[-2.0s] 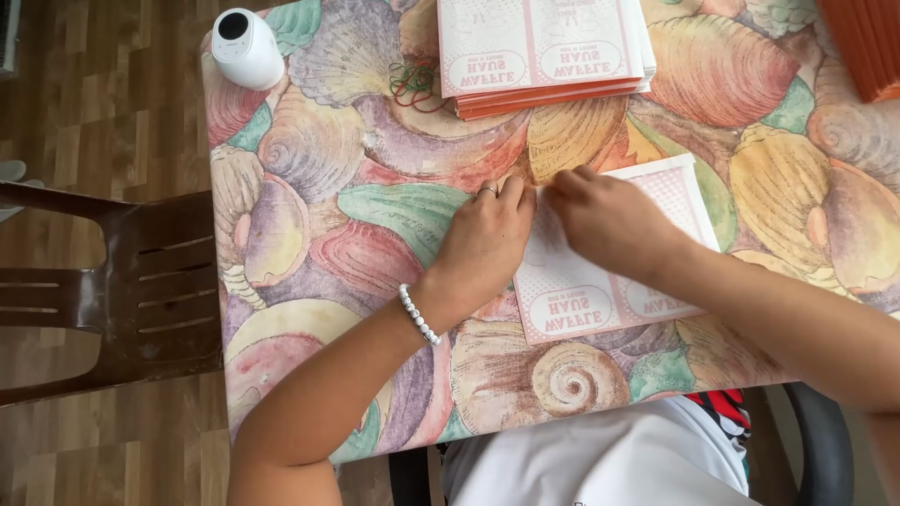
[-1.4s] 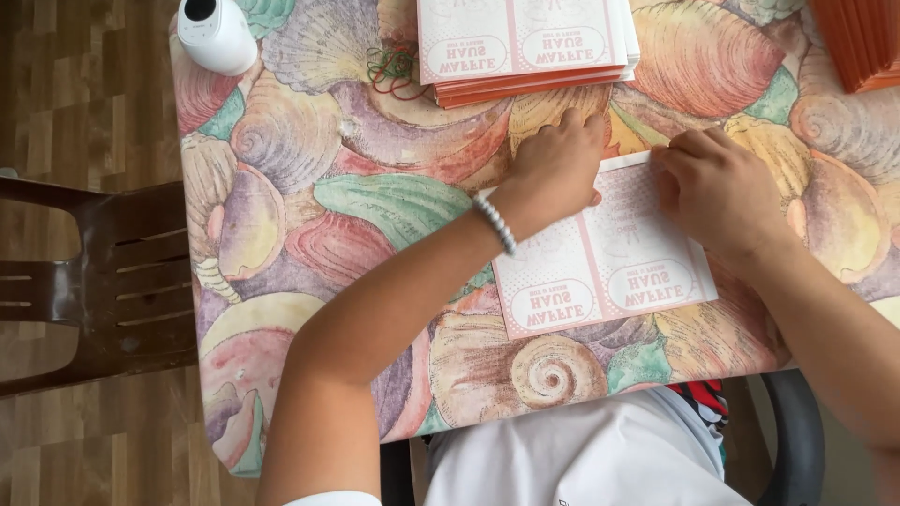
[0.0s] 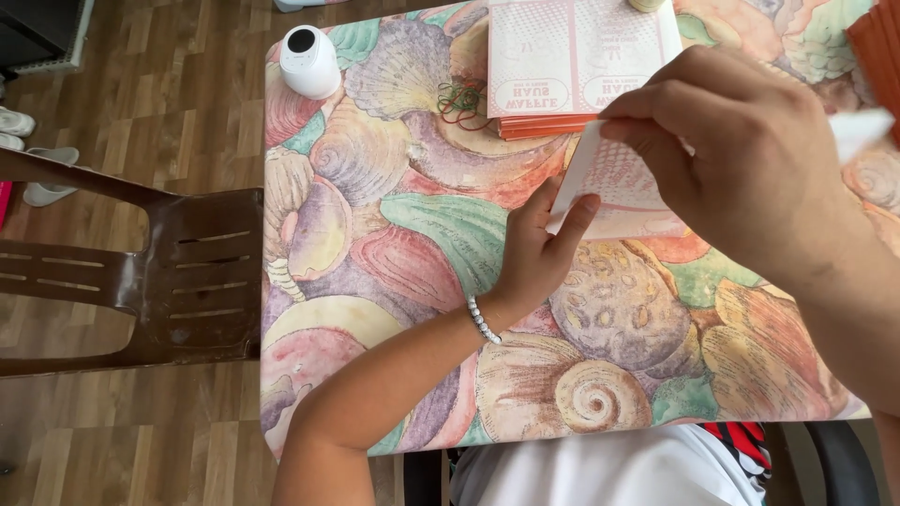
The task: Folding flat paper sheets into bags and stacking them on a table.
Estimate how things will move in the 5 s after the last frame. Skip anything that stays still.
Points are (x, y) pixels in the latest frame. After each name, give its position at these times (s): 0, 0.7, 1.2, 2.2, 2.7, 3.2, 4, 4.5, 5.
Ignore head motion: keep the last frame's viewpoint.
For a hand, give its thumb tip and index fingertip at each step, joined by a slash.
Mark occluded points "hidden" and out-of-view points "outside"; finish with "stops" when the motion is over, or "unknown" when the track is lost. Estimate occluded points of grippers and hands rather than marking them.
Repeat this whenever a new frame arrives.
printed Waffle Haus paper bag sheet: (647, 183) (618, 271) stops
left hand: (592, 203)/(590, 198) (549, 238)/(530, 208) (551, 234)/(535, 193) (553, 235)/(537, 193) (550, 234)/(535, 189) (553, 229)/(567, 183) (558, 230)/(577, 187) (557, 226)/(591, 189) (576, 208)/(605, 190)
right hand: (616, 112)/(615, 117) (547, 181)/(542, 174) (551, 182)/(546, 177) (575, 204)/(583, 208) (578, 204)/(575, 204) (611, 206)/(586, 196) (633, 206)/(598, 194) (663, 207)/(622, 188) (671, 205)/(634, 197)

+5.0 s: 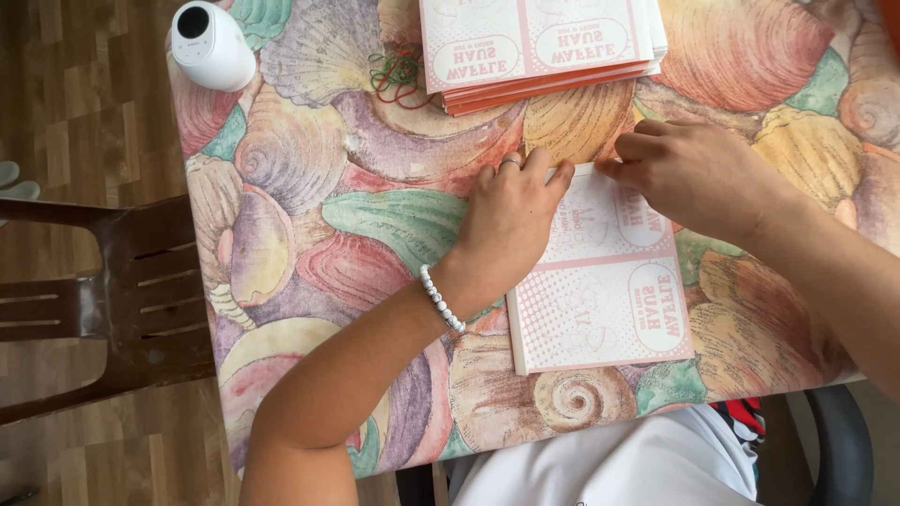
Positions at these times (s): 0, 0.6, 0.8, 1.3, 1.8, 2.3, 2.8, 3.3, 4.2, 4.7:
printed Waffle Haus paper bag sheet: (591, 261) (595, 258) (594, 261) (589, 264) (588, 264) (589, 264) (591, 259) (624, 227) (707, 122) (702, 162)
left hand: (536, 192)/(567, 168) (544, 199)/(556, 194) (545, 194)/(561, 172) (548, 199)/(585, 164) (565, 208)/(607, 157) (569, 203)/(597, 165) (576, 188)/(585, 162) (608, 150)/(609, 126) (596, 124)/(604, 101) (584, 124)/(595, 107)
right hand: (643, 175)/(602, 169) (656, 159)/(648, 154) (688, 155)/(636, 133) (635, 182)/(615, 160) (662, 176)/(631, 170) (665, 180)/(642, 172) (654, 175)/(680, 173) (679, 190)/(690, 75) (747, 119)/(777, 66) (749, 136)/(757, 104)

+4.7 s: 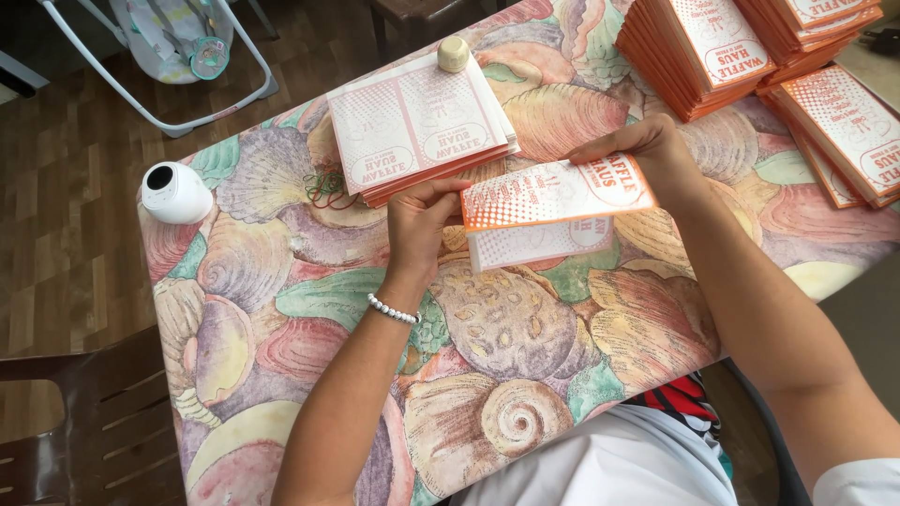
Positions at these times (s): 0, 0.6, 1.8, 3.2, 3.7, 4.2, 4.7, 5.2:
printed Waffle Haus paper bag sheet: (554, 204) (531, 200) (535, 212) (526, 222) (514, 226) (508, 252) (502, 261) (524, 251)
left hand: (464, 194)/(468, 181) (436, 169)/(436, 154) (496, 184)/(474, 158) (508, 196)/(504, 184) (515, 207)/(509, 191) (507, 196)/(505, 170) (493, 195)/(494, 187) (504, 193)/(503, 183)
right hand: (579, 180)/(576, 159) (579, 162)/(572, 160) (518, 205)/(522, 133) (530, 213)/(542, 196) (540, 235)/(561, 222) (540, 240)/(540, 227) (540, 213)/(558, 222) (546, 230)/(545, 142)

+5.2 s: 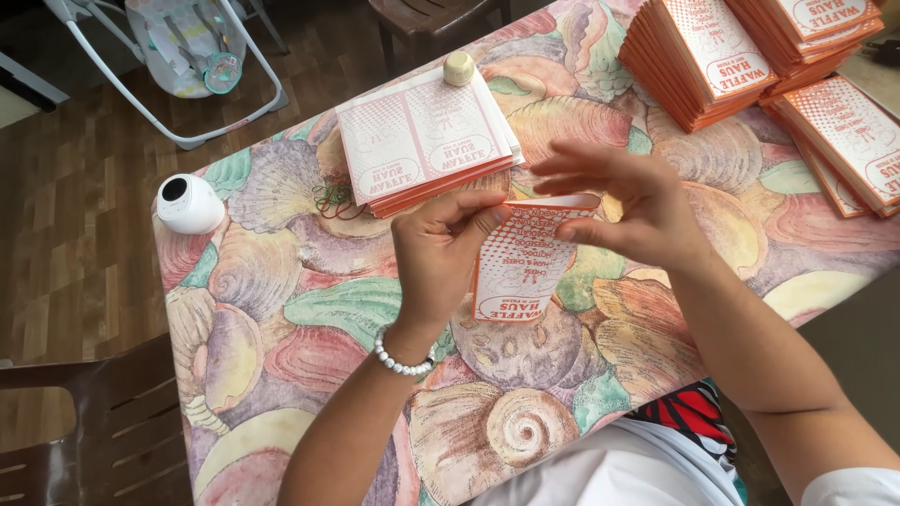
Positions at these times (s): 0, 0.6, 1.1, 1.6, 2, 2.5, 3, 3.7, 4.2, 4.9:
printed Waffle Haus paper bag sheet: (526, 260) (543, 257) (545, 236) (548, 231) (543, 235) (587, 262) (559, 289) (615, 244) (613, 241) (609, 249)
left hand: (506, 203)/(505, 194) (503, 211)/(502, 200) (501, 203)/(500, 193) (500, 208)/(498, 199) (488, 201)/(488, 196) (507, 216)/(508, 211) (491, 231)/(494, 223) (536, 248)/(547, 233) (554, 283)/(559, 240) (557, 293)/(557, 233)
right hand: (548, 239)/(546, 153) (547, 210)/(545, 195) (551, 200)/(562, 178) (563, 200)/(572, 180) (586, 182)/(589, 172) (575, 171)/(580, 168) (497, 267)/(508, 242) (573, 290)/(579, 288) (591, 290)/(579, 289) (639, 303)/(624, 287)

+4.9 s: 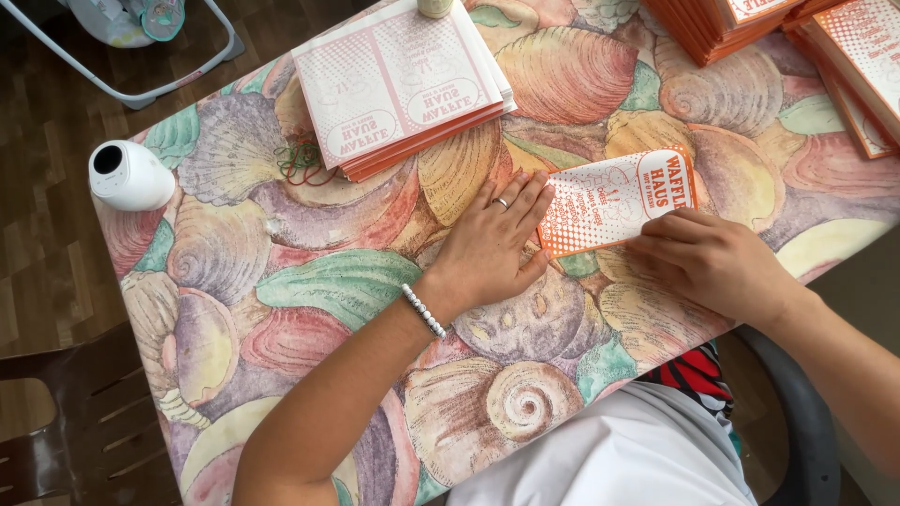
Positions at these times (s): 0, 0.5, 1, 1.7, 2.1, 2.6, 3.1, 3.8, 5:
printed Waffle Haus paper bag sheet: (610, 202) (611, 205) (590, 209) (616, 201) (614, 196) (611, 202) (599, 198) (608, 199) (620, 207)
left hand: (553, 254)/(552, 186) (554, 258)/(553, 187) (549, 256)/(555, 185) (563, 252)/(564, 185) (576, 249)/(576, 175) (558, 250)/(561, 185) (549, 253)/(553, 186) (546, 260)/(572, 203) (547, 256)/(569, 213)
right hand: (643, 261)/(626, 244) (675, 237)/(656, 232) (590, 186)/(573, 176) (675, 156)/(684, 161) (629, 255)/(603, 229) (668, 250)/(654, 242) (560, 195)/(555, 175) (649, 261)/(632, 249) (594, 155)/(596, 155)

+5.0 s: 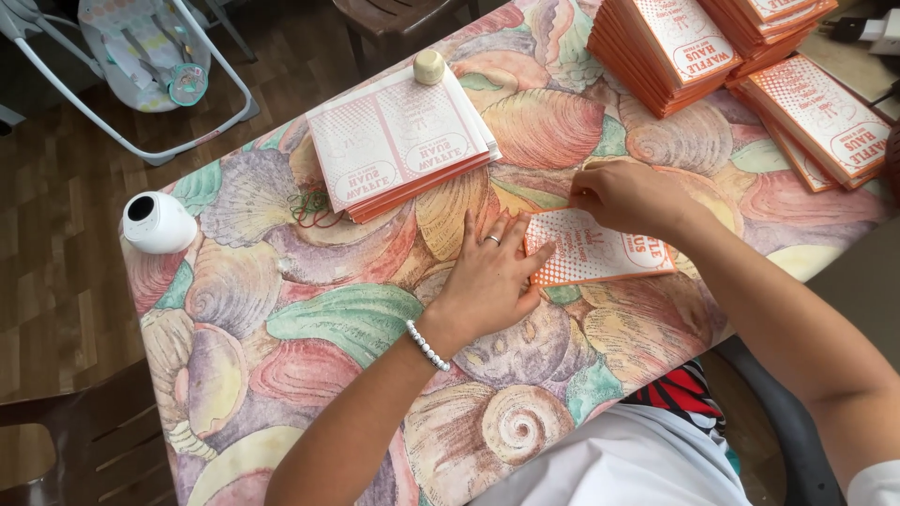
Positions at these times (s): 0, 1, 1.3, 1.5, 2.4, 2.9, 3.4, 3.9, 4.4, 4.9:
printed Waffle Haus paper bag sheet: (598, 243) (802, 102) (799, 90) (787, 101) hidden hidden hidden hidden hidden hidden
left hand: (534, 288)/(551, 250) (551, 276)/(543, 218) (552, 277)/(545, 219) (552, 277)/(545, 222) (376, 188)/(379, 178) (372, 179)/(338, 151) (367, 178)/(341, 174) (364, 180)/(351, 175) (359, 176)/(342, 172) (348, 173)/(332, 160)
right hand: (573, 199)/(575, 199) (758, 107)/(794, 89) (769, 103)/(815, 70) (748, 108)/(791, 81) (403, 185)/(389, 170) (401, 168)/(397, 168) (394, 150)/(400, 139) (383, 178)/(382, 174) (391, 144)/(395, 153) (386, 164)/(385, 163)

